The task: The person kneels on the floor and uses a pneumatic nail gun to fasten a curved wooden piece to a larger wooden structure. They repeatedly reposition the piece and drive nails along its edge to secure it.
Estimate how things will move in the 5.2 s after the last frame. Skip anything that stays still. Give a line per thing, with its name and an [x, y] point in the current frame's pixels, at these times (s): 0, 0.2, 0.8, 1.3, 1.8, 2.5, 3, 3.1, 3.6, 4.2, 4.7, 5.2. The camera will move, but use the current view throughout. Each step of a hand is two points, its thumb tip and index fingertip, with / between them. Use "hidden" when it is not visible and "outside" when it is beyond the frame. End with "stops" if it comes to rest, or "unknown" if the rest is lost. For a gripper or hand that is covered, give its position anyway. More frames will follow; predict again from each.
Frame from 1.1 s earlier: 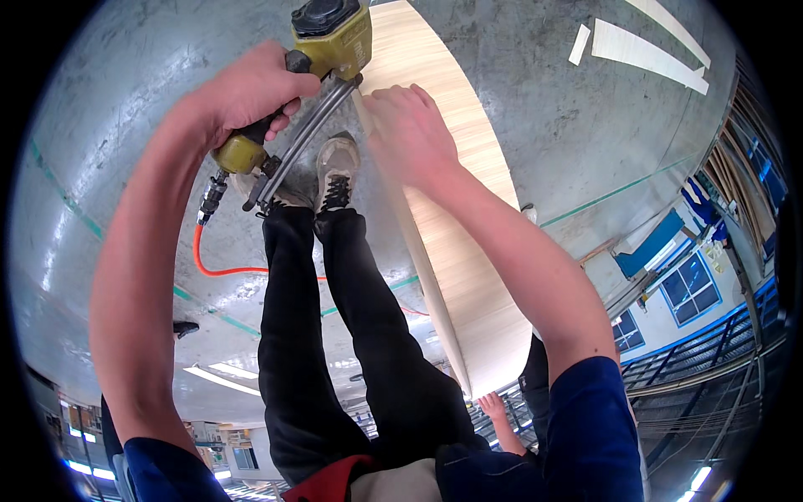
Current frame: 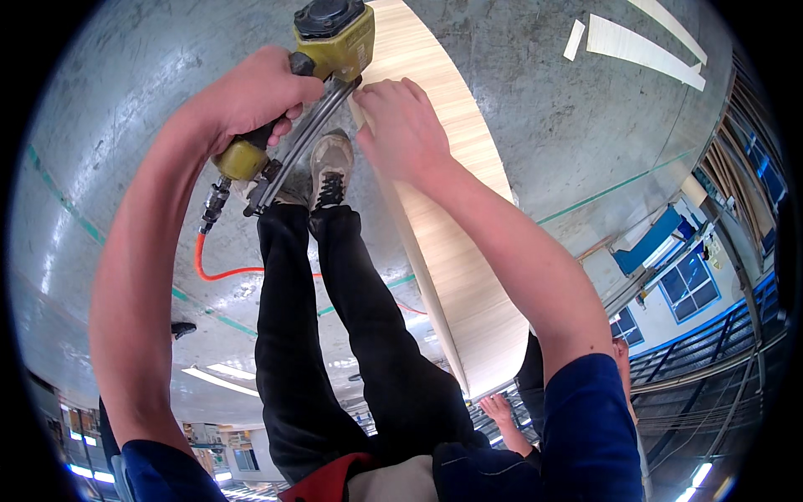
olive-green pneumatic nail gun: [302, 92] [292, 94] [317, 152] [319, 161] [330, 213] [332, 211] [331, 259] [343, 264] [361, 267] [369, 314] [381, 303] [264, 353]
left hand: [319, 95]/[297, 105] [309, 99]/[289, 111] [328, 158]/[314, 161] [329, 171]/[311, 179] [343, 224]/[327, 230] [349, 218]/[334, 225] [344, 270]/[337, 267] [357, 276]/[348, 273] [370, 277]/[351, 292] [379, 326]/[366, 324] [388, 319]/[368, 320] [282, 370]/[272, 367]
right hand: [367, 124]/[361, 97] [370, 132]/[369, 101] [387, 180]/[381, 141] [388, 179]/[384, 142] [409, 225]/[401, 189] [405, 224]/[401, 186] [424, 265]/[422, 232] [424, 266]/[421, 235] [420, 262]/[416, 230] [433, 301]/[433, 276] [430, 298]/[430, 273] [441, 285]/[439, 259]

